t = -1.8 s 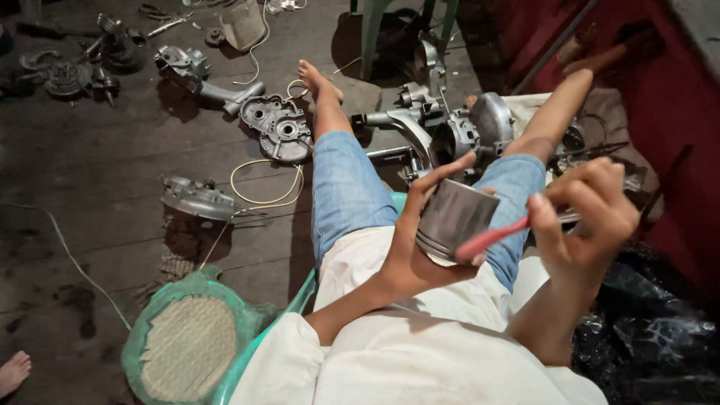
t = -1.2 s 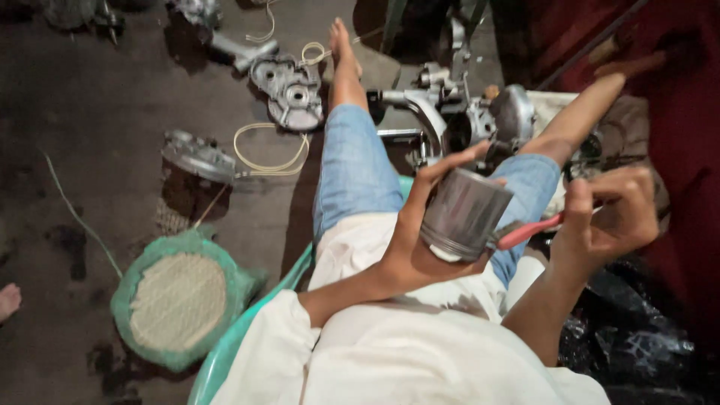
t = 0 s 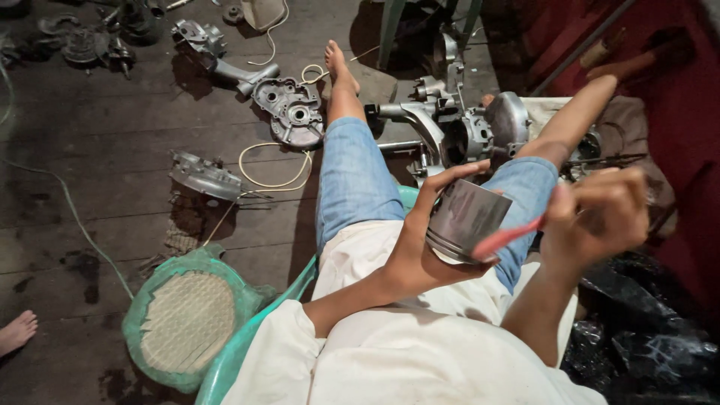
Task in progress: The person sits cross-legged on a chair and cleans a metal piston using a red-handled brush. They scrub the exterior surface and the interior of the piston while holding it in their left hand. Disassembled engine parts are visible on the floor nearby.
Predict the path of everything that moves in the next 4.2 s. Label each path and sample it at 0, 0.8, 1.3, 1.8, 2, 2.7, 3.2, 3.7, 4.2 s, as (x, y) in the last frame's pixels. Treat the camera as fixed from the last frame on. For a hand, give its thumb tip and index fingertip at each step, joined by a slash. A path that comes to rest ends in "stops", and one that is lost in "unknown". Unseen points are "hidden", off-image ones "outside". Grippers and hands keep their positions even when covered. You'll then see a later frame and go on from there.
red-handled brush: (520, 232) (515, 229) (536, 203) (512, 237) (536, 214) (513, 221) (525, 225) (543, 205) (522, 235)
left hand: (499, 262)/(471, 169) (492, 256)/(470, 174) (488, 253)/(468, 171) (495, 262)/(474, 173) (495, 260)/(478, 174) (491, 254)/(469, 173) (495, 260)/(476, 180) (492, 256)/(473, 164) (499, 271)/(477, 174)
right hand: (562, 178)/(571, 201) (551, 179)/(557, 204) (572, 159)/(576, 193) (548, 181)/(554, 206) (578, 173)/(583, 200) (551, 177)/(557, 208) (563, 178)/(573, 202) (585, 170)/(591, 200) (555, 180)/(564, 207)

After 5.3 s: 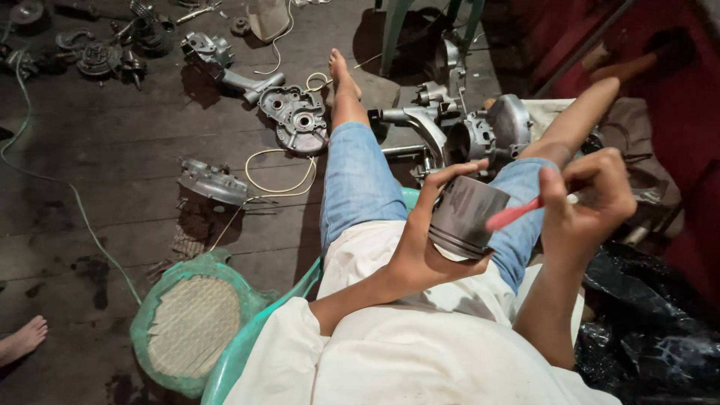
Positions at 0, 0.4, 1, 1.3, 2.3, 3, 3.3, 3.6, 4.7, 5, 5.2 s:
red-handled brush: (531, 207) (543, 210) (523, 240) (519, 240) (549, 209) (549, 213) (541, 220) (515, 247) (528, 238) (544, 210) (516, 245)
left hand: (494, 251)/(471, 167) (497, 262)/(479, 175) (500, 272)/(472, 172) (499, 263)/(471, 169) (489, 256)/(462, 170) (486, 258)/(459, 170) (490, 260)/(462, 169) (500, 258)/(467, 170) (493, 267)/(464, 172) (486, 253)/(459, 171) (501, 265)/(468, 174)
right hand: (551, 158)/(562, 188) (568, 160)/(578, 186) (555, 186)/(574, 211) (548, 191)/(567, 209) (577, 167)/(581, 190) (572, 172)/(578, 194) (563, 174)/(572, 189) (532, 196)/(551, 207) (552, 184)/(562, 196) (570, 167)/(575, 191) (530, 196)/(544, 203)

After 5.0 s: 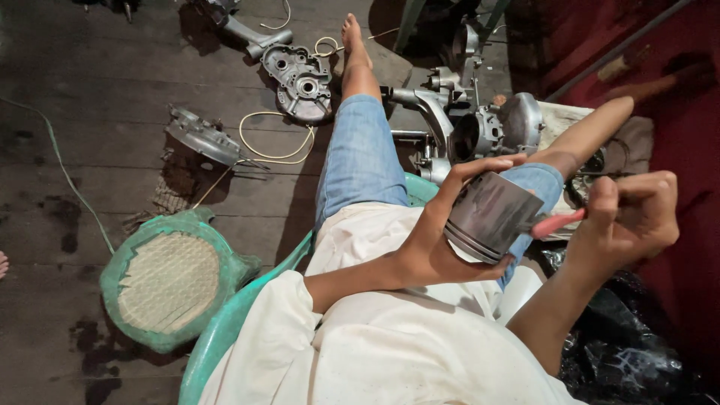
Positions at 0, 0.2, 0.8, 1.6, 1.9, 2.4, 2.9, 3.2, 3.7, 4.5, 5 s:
gray metal piston: (492, 217) (500, 224) (489, 212) (475, 200) (478, 202) (470, 190) (476, 188) (481, 197) (486, 205) (493, 206) (486, 211)
red-handled brush: (570, 218) (540, 251) (568, 210) (541, 199) (534, 213) (506, 234) (535, 202) (548, 202) (549, 202) (539, 231) (556, 213)
left hand: (517, 256)/(505, 165) (535, 270)/(514, 170) (520, 251)/(499, 158) (513, 240)/(481, 150) (515, 251)/(481, 139) (471, 231)/(474, 147) (487, 230)/(477, 144) (496, 245)/(480, 149) (507, 262)/(483, 148) (514, 261)/(492, 149) (498, 274)/(489, 150)
right hand: (608, 177)/(608, 203) (568, 202)/(575, 211) (612, 173)/(608, 206) (562, 216)/(568, 199) (562, 230)/(565, 219) (542, 244)/(539, 231) (573, 222)/(573, 214) (590, 224)/(589, 217) (610, 212)/(595, 210) (613, 224)/(577, 231) (627, 204)/(605, 212)

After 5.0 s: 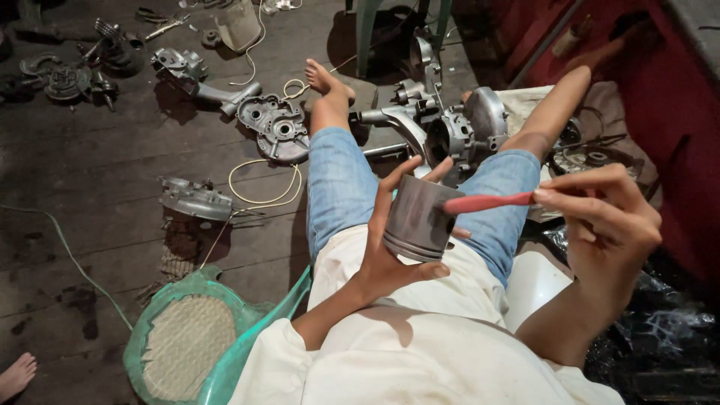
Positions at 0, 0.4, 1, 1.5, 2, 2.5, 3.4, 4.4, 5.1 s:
gray metal piston: (423, 218) (419, 218) (410, 207) stops
red-handled brush: (501, 201) (484, 217) (482, 199) (494, 187) (471, 229) (498, 193) (486, 201) (478, 218) (489, 193)
left hand: (442, 276)/(416, 161) (443, 273)/(413, 162) (444, 257)/(381, 141) (442, 262)/(379, 140) (445, 260)/(380, 145) (448, 266)/(384, 144) (446, 254)/(387, 146) stops
right hand: (560, 178)/(541, 191) (534, 202)/(516, 209) (527, 181)/(514, 193) (525, 180)/(524, 182) (512, 205)/(501, 218) (533, 181)/(531, 189) (508, 188)/(505, 191) (515, 191)/(506, 205) (520, 177)/(515, 184)

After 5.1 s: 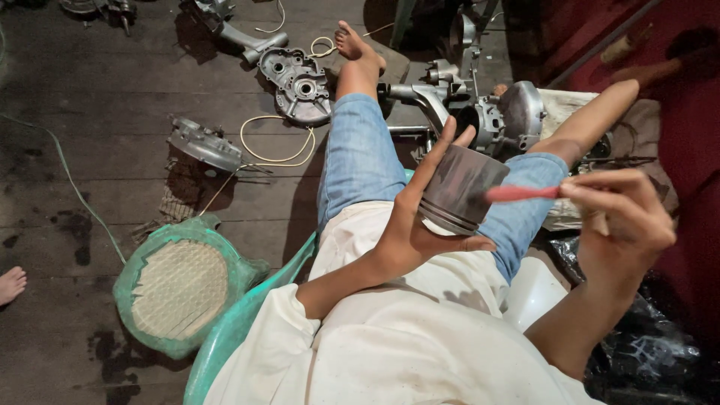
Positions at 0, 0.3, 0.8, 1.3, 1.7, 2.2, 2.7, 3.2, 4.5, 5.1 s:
red-handled brush: (534, 192) (530, 200) (531, 199) (531, 196) (549, 192) (509, 214) (548, 195) (513, 211) (511, 224) (518, 211)
right hand: (574, 182)/(567, 188) (570, 182)/(565, 195) (575, 187)/(566, 199) (572, 186)/(566, 195) (587, 189)/(586, 191) (547, 209)/(546, 212) (579, 192)/(587, 193) (541, 203)/(547, 204) (537, 216)/(546, 210) (540, 209)/(547, 201)

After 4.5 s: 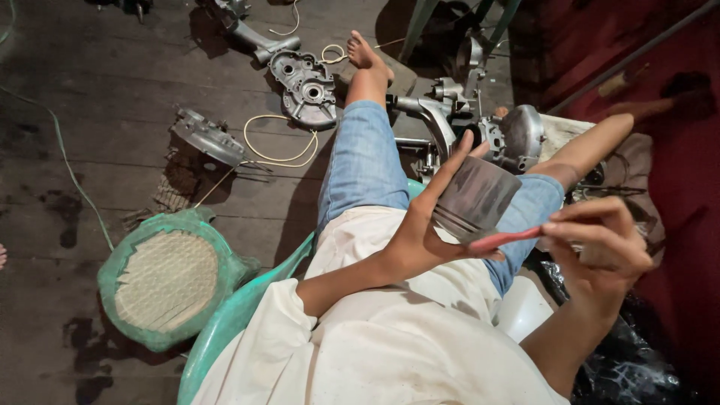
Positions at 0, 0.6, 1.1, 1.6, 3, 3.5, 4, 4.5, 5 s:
red-handled brush: (515, 236) (523, 225) (530, 217) (508, 235) (513, 224) (539, 204) (541, 198) (547, 214) (546, 210)
left hand: (503, 257)/(464, 135) (497, 263)/(464, 136) (497, 258)/(461, 130) (499, 260)/(461, 131) (499, 249)/(457, 122) (503, 253)/(467, 126) (498, 250)/(459, 127) (503, 264)/(475, 136) (499, 260)/(471, 136)
right hand: (541, 230)/(550, 226) (544, 224)/(552, 217) (558, 211)/(564, 213) (537, 230)/(538, 225) (546, 221)/(544, 217) (567, 203)/(568, 198) (556, 201)/(563, 200) (565, 213)/(576, 207) (565, 208)/(578, 207)

